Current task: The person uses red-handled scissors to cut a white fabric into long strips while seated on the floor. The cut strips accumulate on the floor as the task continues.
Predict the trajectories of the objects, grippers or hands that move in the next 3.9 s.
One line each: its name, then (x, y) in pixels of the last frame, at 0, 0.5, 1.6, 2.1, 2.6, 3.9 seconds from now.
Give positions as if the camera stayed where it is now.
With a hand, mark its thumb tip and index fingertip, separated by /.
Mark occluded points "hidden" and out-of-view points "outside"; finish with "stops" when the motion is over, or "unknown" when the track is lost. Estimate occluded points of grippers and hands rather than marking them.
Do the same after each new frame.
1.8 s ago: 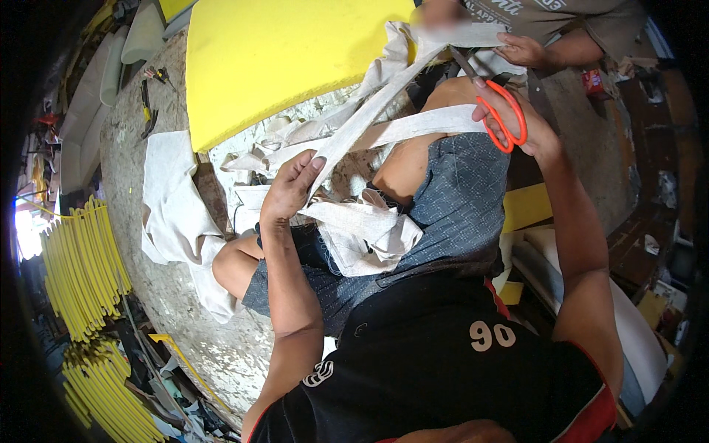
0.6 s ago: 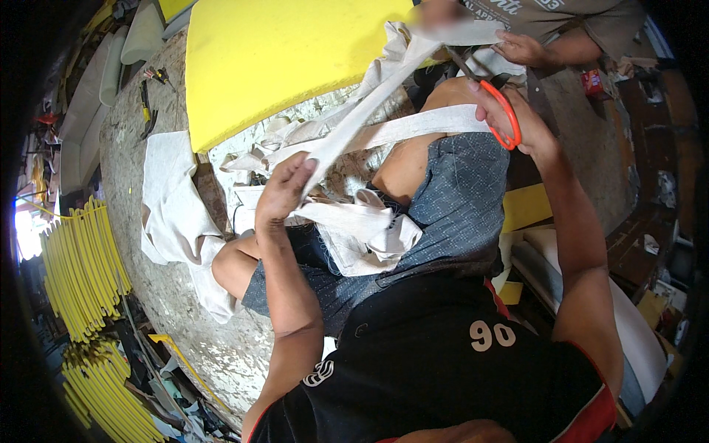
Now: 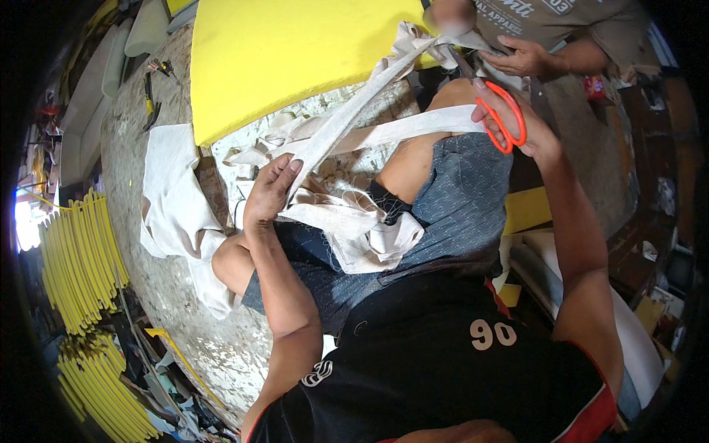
red-handled scissors: (487, 97) (482, 97) (483, 127) (499, 145) (517, 137) (528, 136)
long white fabric strip: (335, 128) (344, 136) (443, 179) (457, 122) (489, 104) (489, 102)
left hand: (299, 163)/(306, 169) (305, 171)/(313, 180) (418, 237)/(415, 233) (470, 44)/(487, 72) (467, 58)/(470, 68) (475, 72)/(474, 80)
right hand: (478, 82)/(481, 119) (473, 80)/(474, 120) (455, 136)/(459, 133) (471, 156)/(477, 151) (502, 144)/(501, 148) (521, 127)/(520, 157)

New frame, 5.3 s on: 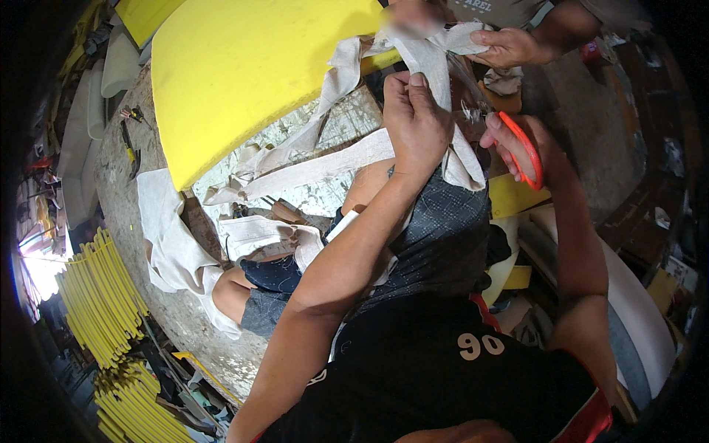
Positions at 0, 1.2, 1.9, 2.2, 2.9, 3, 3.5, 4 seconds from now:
red-handled scissors: (496, 119) (494, 112) (492, 109) (492, 106) stops
long white fabric strip: (442, 97) (438, 97) (433, 97) (433, 97) (430, 99) stops
left hand: (417, 75)/(424, 82) (412, 77)/(421, 85) (408, 82)/(418, 89) (408, 82)/(416, 89) (406, 83)/(416, 90) (405, 83)/(417, 90) (406, 82)/(416, 91) (402, 85)/(412, 95)
right hand: (488, 116)/(492, 150) (487, 108)/(491, 143) (488, 109)/(492, 140) (487, 109)/(492, 136) (486, 117)/(491, 128) (488, 113)/(491, 126) (485, 101)/(491, 132) (485, 103)/(492, 136)

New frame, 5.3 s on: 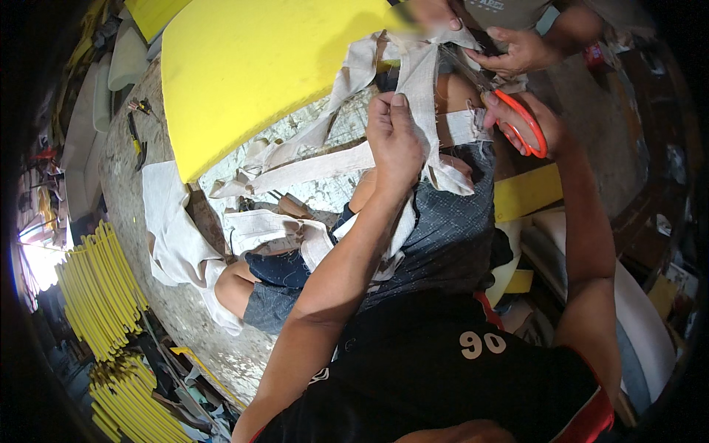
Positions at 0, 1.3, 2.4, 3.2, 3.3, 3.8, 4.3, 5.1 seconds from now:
red-handled scissors: (496, 97) (520, 119) (508, 100) (508, 96) (507, 96) (508, 99) (512, 98) (506, 105)
long white fabric strip: (422, 111) (440, 114) (433, 113) (436, 111) (435, 111) (434, 112) (437, 111) (418, 116)
left hand: (399, 97)/(408, 104) (419, 105)/(428, 114) (413, 101)/(421, 109) (415, 98)/(423, 105) (415, 98)/(424, 105) (414, 99)/(421, 107) (415, 99)/(424, 107) (399, 102)/(406, 110)
right hand: (489, 98)/(496, 128) (511, 118)/(515, 147) (502, 100)/(509, 134) (501, 93)/(506, 128) (501, 93)/(505, 127) (503, 97)/(508, 130) (505, 94)/(508, 127) (502, 102)/(500, 132)

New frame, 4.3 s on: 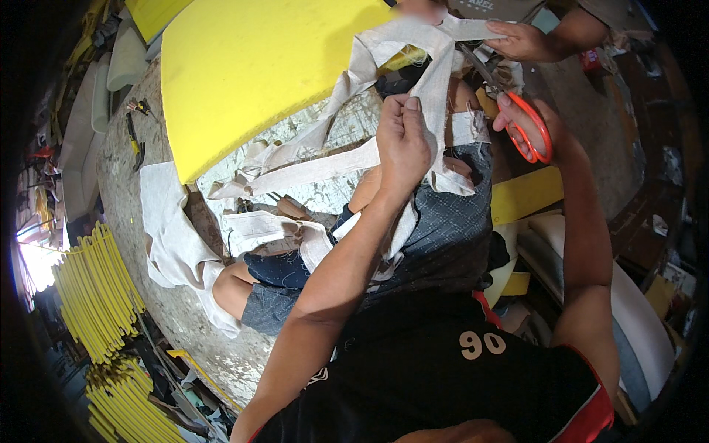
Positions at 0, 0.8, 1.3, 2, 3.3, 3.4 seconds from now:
red-handled scissors: (507, 100) (502, 107) (480, 141) (479, 146) (467, 216) (468, 214)
long white fabric strip: (434, 113) (416, 118) (367, 131) (322, 162) (467, 151) (464, 150)
left hand: (413, 101)/(422, 109) (398, 104)/(405, 112) (345, 127)/(351, 134) (294, 187)/(298, 191) (464, 88)/(479, 110) (456, 85)/(472, 105)
right hand: (501, 96)/(504, 128) (498, 104)/(496, 134) (465, 145)/(467, 152) (463, 144)/(466, 156) (439, 221)/(446, 219) (439, 220)/(447, 214)

